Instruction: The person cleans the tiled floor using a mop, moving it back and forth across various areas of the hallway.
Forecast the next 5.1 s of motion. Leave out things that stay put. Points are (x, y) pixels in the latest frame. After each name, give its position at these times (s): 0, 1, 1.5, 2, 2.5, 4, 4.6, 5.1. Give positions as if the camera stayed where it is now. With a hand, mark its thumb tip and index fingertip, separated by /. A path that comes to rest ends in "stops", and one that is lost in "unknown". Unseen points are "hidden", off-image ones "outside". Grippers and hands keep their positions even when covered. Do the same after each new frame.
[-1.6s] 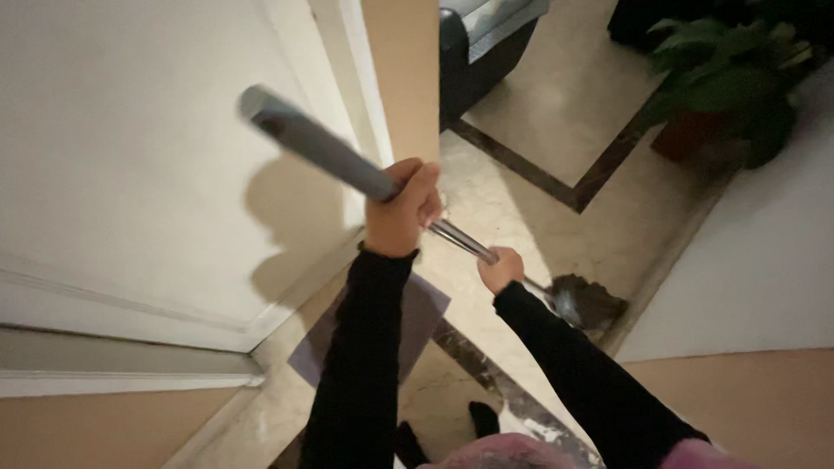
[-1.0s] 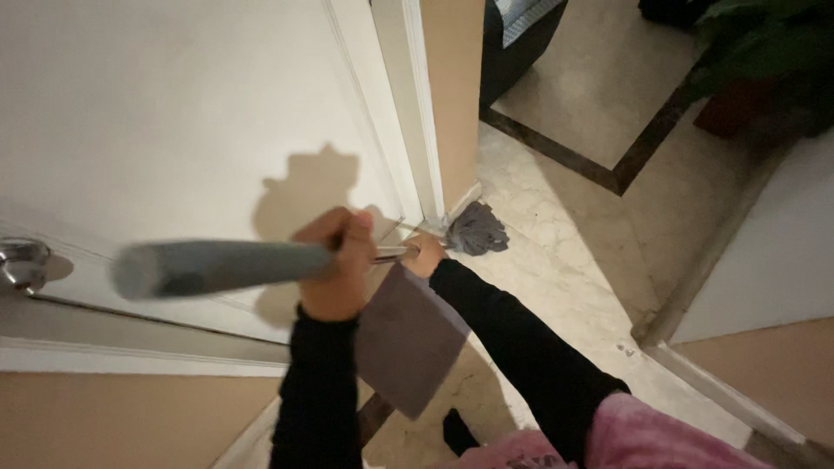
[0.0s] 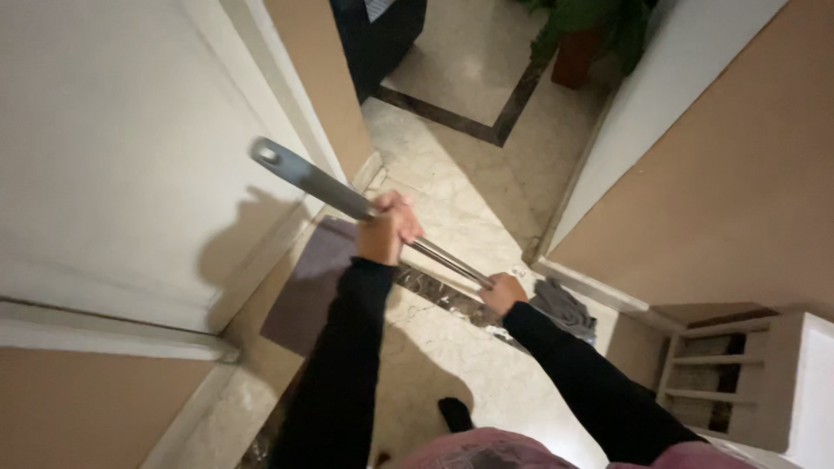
grey mop with metal handle: (474, 276) (258, 223) (362, 201) (320, 194) (178, 239) (295, 239) (79, 327) (10, 414)
left hand: (405, 206)/(398, 214) (87, 172)/(111, 202) (279, 168)/(281, 175) (227, 145)/(226, 168) (36, 226)/(48, 245) (188, 185)/(189, 205) outside outside
right hand: (481, 291)/(486, 290) (283, 245)/(285, 247) (384, 224)/(390, 223) (349, 220)/(352, 215) (226, 257)/(230, 254) (328, 255)/(334, 257) (136, 323)/(144, 320) (75, 414)/(80, 408)

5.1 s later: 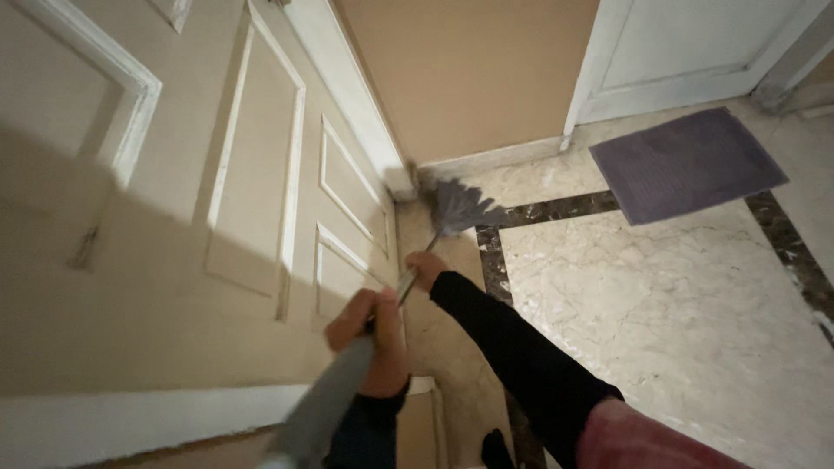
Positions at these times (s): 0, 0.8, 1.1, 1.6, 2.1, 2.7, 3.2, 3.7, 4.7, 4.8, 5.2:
grey mop with metal handle: (405, 284) (539, 282) (706, 344) (695, 334) (514, 292) (412, 317) (552, 345) outside (511, 331) (473, 336) (412, 360)
left hand: (388, 289)/(387, 324) (496, 255)/(496, 268) (696, 323)/(683, 338) (725, 306)/(694, 333) (538, 305)/(520, 341) (396, 310)/(391, 352) (492, 323)/(496, 343) outside (476, 342)/(475, 376) (432, 368)/(435, 412) (364, 399)/(377, 442)
right hand: (405, 270)/(409, 268) (533, 279)/(543, 284) (686, 338)/(698, 340) (672, 325)/(681, 321) (508, 270)/(511, 275) (410, 309)/(421, 304) (544, 341)/(547, 335) outside (504, 309)/(506, 306) (473, 304)/(474, 302) (413, 336)/(427, 342)

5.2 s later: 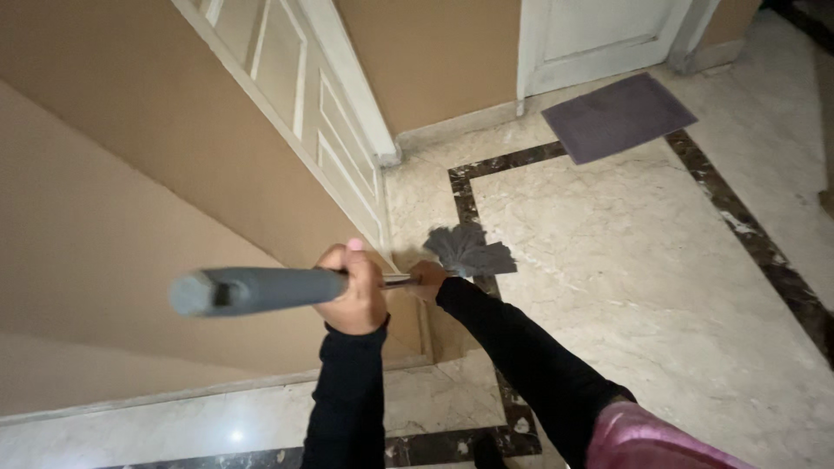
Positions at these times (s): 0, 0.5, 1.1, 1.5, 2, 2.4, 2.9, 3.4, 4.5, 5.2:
grey mop with metal handle: (400, 280) (503, 291) (796, 450) outside (684, 294) (545, 233) (538, 261) (662, 319) outside (714, 274)
left hand: (355, 242)/(367, 276) (458, 222)/(462, 256) (811, 327)/(802, 346) outside (695, 248)/(674, 271) (541, 214)/(525, 234) (486, 208)/(479, 227) (633, 238)/(616, 256) outside (736, 227)/(709, 233)
right hand: (406, 288)/(419, 293) (496, 301)/(504, 306) (753, 448)/(757, 450) outside (674, 296)/(680, 301) (547, 236)/(543, 231) (541, 277)/(545, 271) (644, 333)/(649, 327) outside (705, 293)/(708, 297)

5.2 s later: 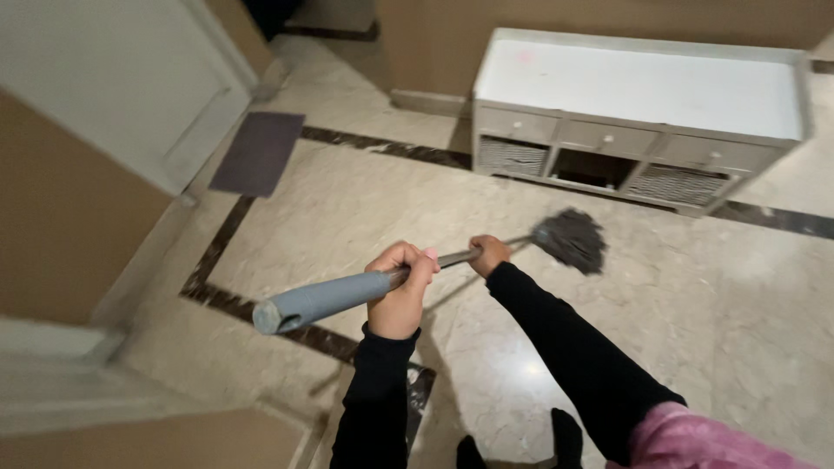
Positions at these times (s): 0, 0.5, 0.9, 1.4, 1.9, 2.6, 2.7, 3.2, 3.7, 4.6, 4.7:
grey mop with metal handle: (460, 257) (386, 303) (476, 294) (692, 312) outside (803, 412) (746, 377) (483, 319) (345, 387) (821, 419) outside
left hand: (433, 252)/(423, 273) (370, 298)/(374, 308) (479, 278)/(480, 289) outside/(798, 308) outside outside (797, 379)/(776, 396) (486, 333)/(493, 360) (246, 412)/(274, 444) (829, 378)/(825, 393) outside
right hand: (469, 253)/(473, 253) (395, 309)/(400, 308) (476, 294)/(480, 296) (633, 318)/(643, 318) (735, 361)/(746, 372) (752, 405)/(766, 397) (705, 370)/(714, 361) (481, 299)/(477, 297) (349, 374)/(356, 363) (785, 427)/(786, 422) (820, 457)/outside

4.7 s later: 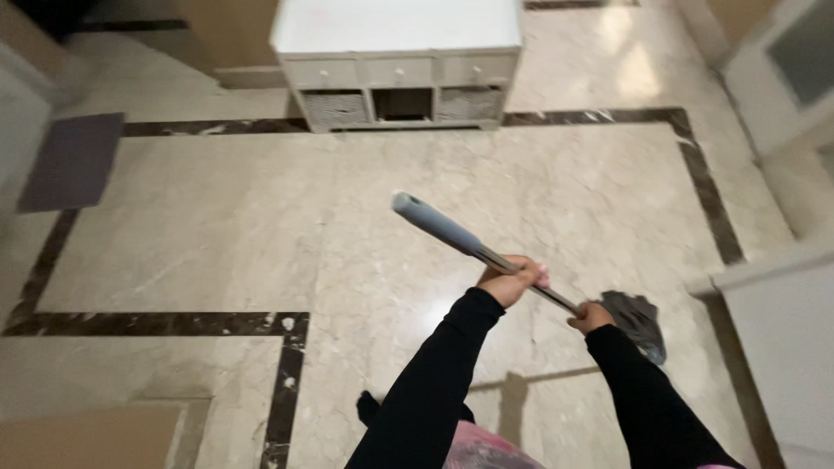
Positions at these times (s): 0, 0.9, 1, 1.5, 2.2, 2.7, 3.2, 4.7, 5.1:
grey mop with metal handle: (564, 304) (355, 283) (306, 286) (88, 397) (225, 380) (530, 344) (787, 457) (627, 283) (651, 344)
left hand: (542, 267)/(540, 283) (292, 287)/(285, 310) (228, 302)/(222, 326) outside (35, 398)/(64, 419) (490, 334)/(492, 350) outside (537, 275)/(538, 301) (549, 279)/(542, 295)
right hand: (561, 320)/(574, 316) (386, 279)/(386, 278) (340, 277)/(342, 271) (149, 384)/(156, 374) (271, 371)/(281, 363) (537, 335)/(537, 336) (752, 445)/(762, 455) (610, 275)/(620, 280) (648, 354)/(649, 355)

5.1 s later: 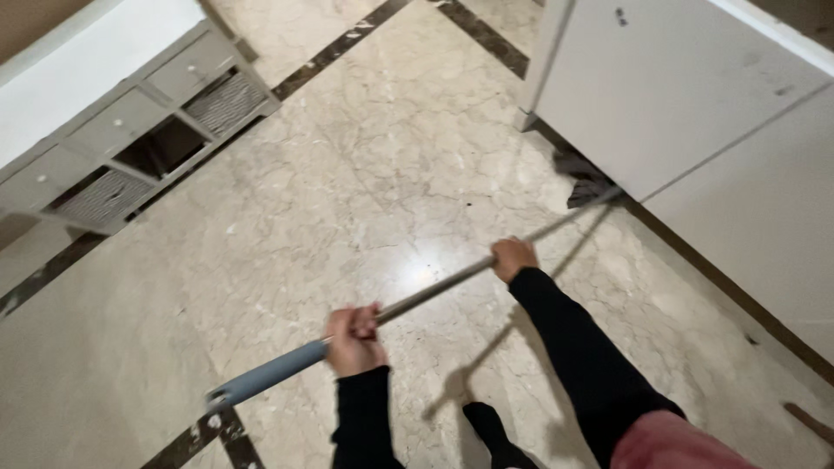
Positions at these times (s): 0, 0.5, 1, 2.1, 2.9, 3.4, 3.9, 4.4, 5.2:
grey mop with metal handle: (480, 266) (671, 295) (582, 316) outside (372, 421) (519, 291) (515, 337) outside outside
left hand: (345, 305)/(349, 327) (603, 255)/(599, 271) (477, 276)/(494, 316) outside outside (454, 300)/(468, 315) (460, 370)/(475, 399) outside outside
right hand: (496, 261)/(497, 260) (666, 297)/(674, 302) (576, 302)/(581, 312) outside (385, 380)/(386, 365) (519, 291)/(519, 274) (505, 316)/(515, 309) (390, 407)/(394, 397) outside

